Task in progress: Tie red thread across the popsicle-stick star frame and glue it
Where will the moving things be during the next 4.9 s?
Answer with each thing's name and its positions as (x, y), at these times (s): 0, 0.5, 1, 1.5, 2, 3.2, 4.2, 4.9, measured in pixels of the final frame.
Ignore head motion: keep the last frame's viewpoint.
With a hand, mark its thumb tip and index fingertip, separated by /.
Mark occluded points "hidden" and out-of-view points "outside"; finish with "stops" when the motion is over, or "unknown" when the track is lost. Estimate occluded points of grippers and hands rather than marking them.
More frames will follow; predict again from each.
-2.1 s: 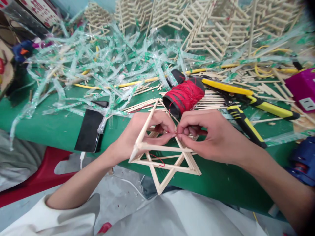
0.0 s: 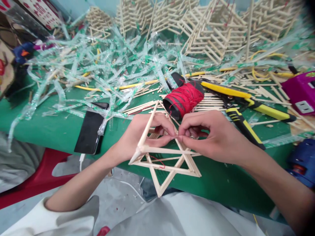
left hand: (176, 138)/(174, 138) (175, 136)/(175, 137) (177, 137)/(174, 137) (175, 137)/(174, 137) (168, 139)/(170, 143) (167, 139)/(167, 141) (173, 136)/(174, 135) (178, 144)/(177, 138)
right hand: (183, 139)/(184, 143) (181, 139)/(179, 143) (183, 140)/(183, 144) (184, 139)/(184, 145) (186, 141)/(186, 146) (187, 142)/(188, 147) (180, 135)/(174, 134) (179, 134)/(179, 136)

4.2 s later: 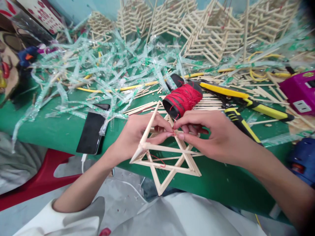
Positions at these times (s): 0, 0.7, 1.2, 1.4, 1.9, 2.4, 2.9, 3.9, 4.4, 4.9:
red thread strand: (175, 132) (176, 133) (179, 133) (179, 130) (175, 126) (176, 134) (173, 134) (172, 133) (172, 131) (170, 133)
left hand: (172, 136)/(173, 134) (177, 144)/(176, 138) (173, 139)/(174, 139) (171, 139)/(173, 140) (177, 141)/(180, 141) (175, 137)/(179, 137) (172, 138)/(175, 137) (177, 142)/(175, 138) (169, 135)/(170, 139) (170, 135)/(167, 137)
right hand: (179, 134)/(173, 134) (178, 133)/(179, 136) (181, 131)/(188, 127) (182, 126)/(189, 121) (176, 121)/(179, 118) (177, 137)/(178, 136) (177, 135)/(178, 139) (177, 133)/(175, 140) (178, 131)/(174, 136) (175, 132)/(172, 138)

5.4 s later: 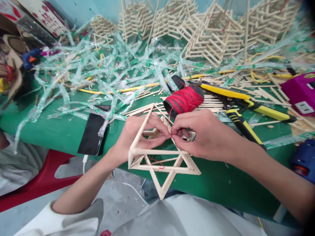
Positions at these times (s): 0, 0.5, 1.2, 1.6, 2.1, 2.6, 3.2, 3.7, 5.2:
left hand: (173, 139)/(168, 139) (172, 137)/(174, 136) (171, 137)/(172, 137) (171, 138)/(175, 137) (168, 137)/(170, 136) (169, 138)/(172, 135) (175, 143)/(170, 137) stops

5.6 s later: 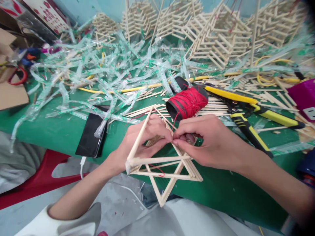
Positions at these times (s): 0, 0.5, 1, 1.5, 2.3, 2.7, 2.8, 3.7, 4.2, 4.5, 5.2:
left hand: (171, 143)/(173, 143) (169, 141)/(171, 141) (171, 141)/(177, 140) (171, 139)/(175, 140) (173, 140)/(175, 143) (175, 138)/(173, 135) (175, 138)/(174, 134) (177, 139)/(173, 135) (178, 138)/(175, 135) (176, 142)/(174, 137) (170, 151)/(169, 144)
right hand: (177, 140)/(176, 147) (179, 140)/(178, 146) (181, 139)/(181, 145) (181, 138)/(182, 146) (182, 137)/(183, 144) (181, 134)/(179, 139) (180, 135)/(178, 140) (178, 140)/(180, 146) (182, 140)/(183, 146) (184, 141)/(185, 147) (185, 143)/(184, 151)

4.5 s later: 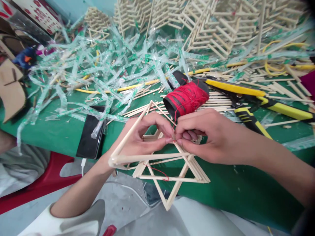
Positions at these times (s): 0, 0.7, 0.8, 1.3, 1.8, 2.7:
red thread strand: (175, 139) (172, 143) (172, 143) (170, 144) (172, 148) (173, 147)
left hand: (174, 143)/(172, 137) (168, 152)/(167, 145) (167, 150)/(167, 145) (165, 152)/(164, 147) (168, 154)/(167, 152) (166, 154)/(163, 150)
right hand: (183, 140)/(185, 147) (185, 143)/(184, 152) (185, 143)/(186, 152) (186, 144)/(189, 151) stops

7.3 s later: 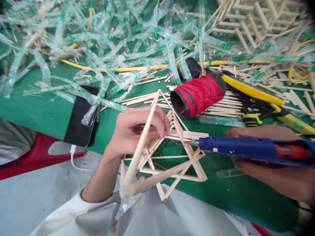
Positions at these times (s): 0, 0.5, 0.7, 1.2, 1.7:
blue hot glue gun: (261, 151) (262, 151) (262, 151) (263, 152) (266, 156)
left hand: (169, 136)/(166, 140) (169, 139)/(181, 124) (169, 140)/(182, 123) (171, 140)/(181, 121) (170, 139)/(180, 124)

